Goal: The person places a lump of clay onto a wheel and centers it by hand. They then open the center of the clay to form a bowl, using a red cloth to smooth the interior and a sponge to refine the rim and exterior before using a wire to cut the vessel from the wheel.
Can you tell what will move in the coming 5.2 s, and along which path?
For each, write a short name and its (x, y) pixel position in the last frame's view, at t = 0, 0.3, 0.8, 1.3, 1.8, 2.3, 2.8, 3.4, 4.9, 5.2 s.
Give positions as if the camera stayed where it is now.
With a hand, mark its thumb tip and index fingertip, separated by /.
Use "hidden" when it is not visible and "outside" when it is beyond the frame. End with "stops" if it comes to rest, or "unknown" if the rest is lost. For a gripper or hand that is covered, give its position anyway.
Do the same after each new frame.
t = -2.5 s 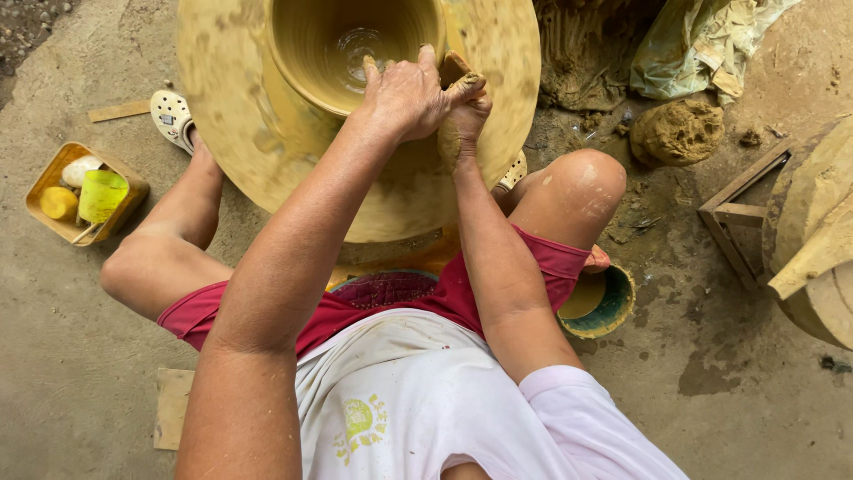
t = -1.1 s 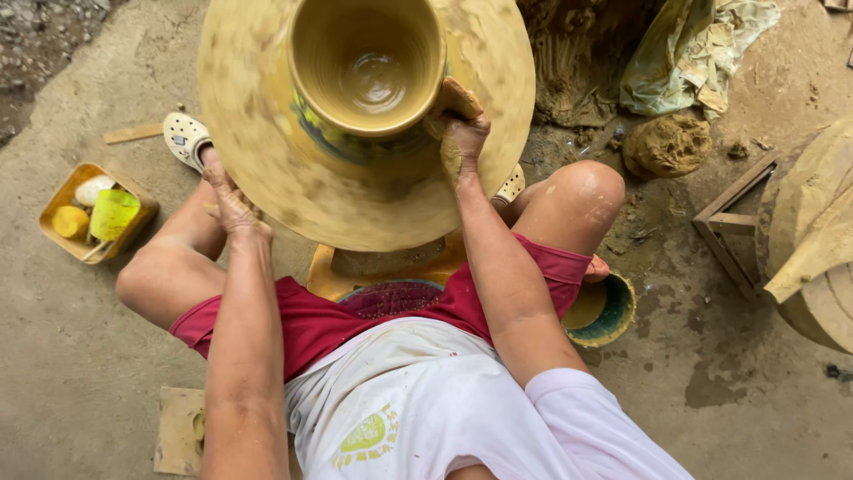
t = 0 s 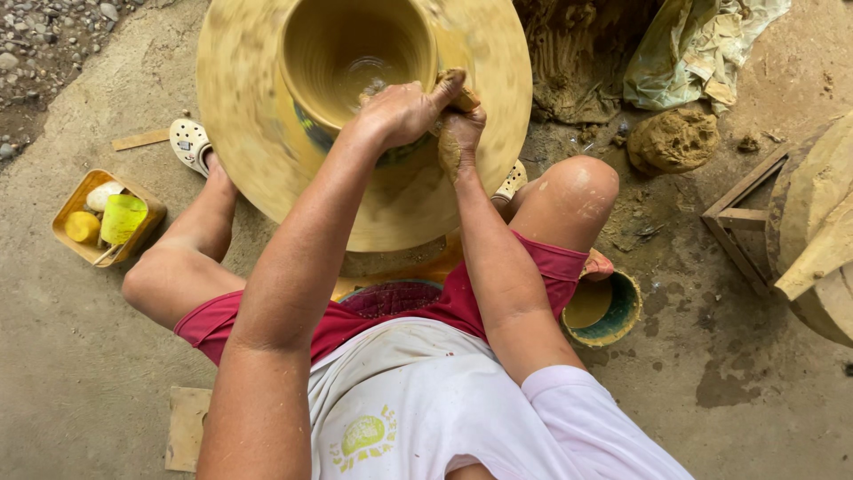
round pottery wheel: (363, 83) (363, 83) (363, 83) (363, 83) (363, 83) (363, 83) (363, 83) (363, 83) (368, 105) (359, 117)
wet clay bowl: (357, 56) (361, 60) (361, 59) (360, 63) (362, 63) (362, 57) (367, 86) stops
flat wooden shaping rib: (460, 96) (454, 89) (455, 86) (453, 86) (455, 85) (456, 83) (662, 47) (746, 224) (636, 321) (745, 250)
left hand: (460, 79)/(419, 117) (481, 97)/(418, 84) (488, 99)/(420, 79) (485, 99)/(416, 79) (484, 98)/(420, 70) (470, 92)/(419, 84) (153, 215)/(133, 189) (240, 250)/(235, 224) (257, 189)/(233, 179) (266, 220)/(259, 221)
right hand: (442, 98)/(444, 85) (447, 95)/(450, 85) (446, 95)/(450, 84) (447, 95)/(450, 82) (449, 93)/(451, 80) (449, 96)/(452, 98) (643, 54)/(656, 22) (692, 229)/(740, 208) (639, 319)/(661, 311) (700, 249)/(726, 239)

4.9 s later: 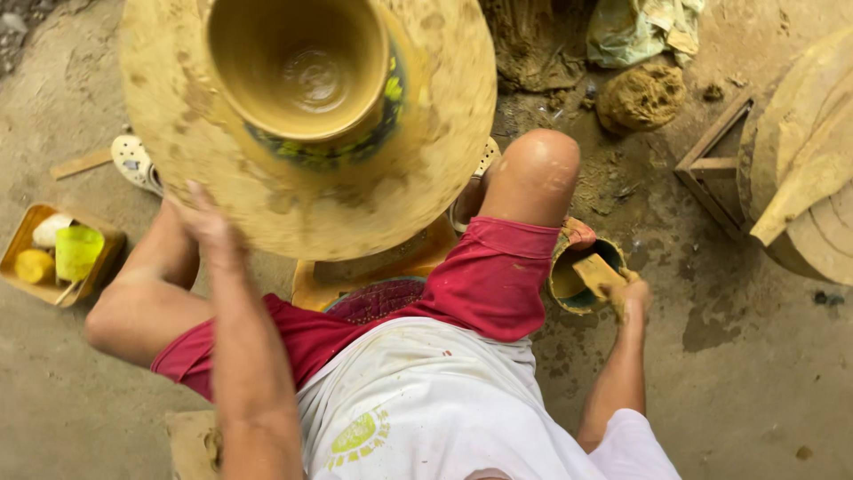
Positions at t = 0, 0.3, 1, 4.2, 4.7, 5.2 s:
round pottery wheel: (307, 83) (295, 98) (329, 114) stops
flat wooden shaping rib: (600, 277) (692, 199) hidden hidden hidden hidden
thin cutting wire: hidden hidden hidden outside outside (235, 276)
left hand: (198, 184)/(170, 176) (216, 216)/(208, 218) (337, 248)/(321, 241) outside outside (176, 270)/(158, 237)
right hand: (602, 275)/(622, 264) (652, 202)/(674, 190) (482, 44)/(460, 26) unknown

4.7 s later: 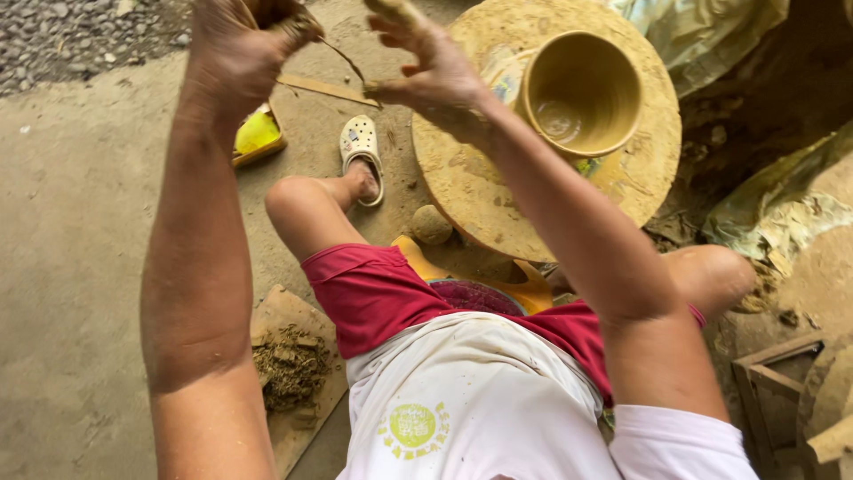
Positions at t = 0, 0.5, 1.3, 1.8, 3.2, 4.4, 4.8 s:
thin cutting wire: (341, 56) (453, 166) (549, 131) (515, 130) (467, 72) (491, 145) (516, 157)
left hand: (322, 28)/(315, 19) (423, 136)/(423, 112) (365, 102)/(365, 105) (310, 36)/(316, 29) (422, 81)/(442, 67) (455, 202)/(461, 181) (454, 227)/(465, 204)
right hand: (371, 92)/(364, 14) (496, 190)/(488, 169) (795, 175)/(795, 185) (708, 167)/(707, 171) (602, 125)/(596, 123) (555, 212)/(549, 182) (546, 236)/(539, 215)

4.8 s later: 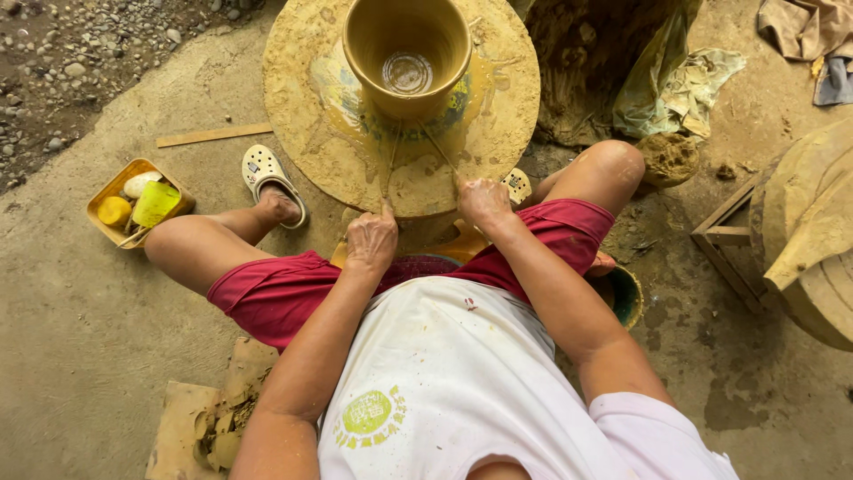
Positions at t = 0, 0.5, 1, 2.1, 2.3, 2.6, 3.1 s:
wet clay bowl: (407, 48) (407, 48) (407, 48) (407, 48) (402, 47) (404, 51) (398, 23)
thin cutting wire: (407, 129) (404, 211) (137, 256) hidden hidden hidden hidden
left hand: (381, 220)/(381, 193) (422, 223)/(419, 207) (137, 234)/(152, 226) (375, 157)/(293, 111) (407, 144)/(340, 97) (400, 137)/(353, 96) (403, 141)/(358, 102)
right hand: (470, 189)/(457, 172) (394, 198)/(374, 188) (397, 152)/(369, 114) (455, 147)/(468, 88) (431, 124)/(458, 70) (434, 137)/(459, 86) (428, 94)/(450, 65)

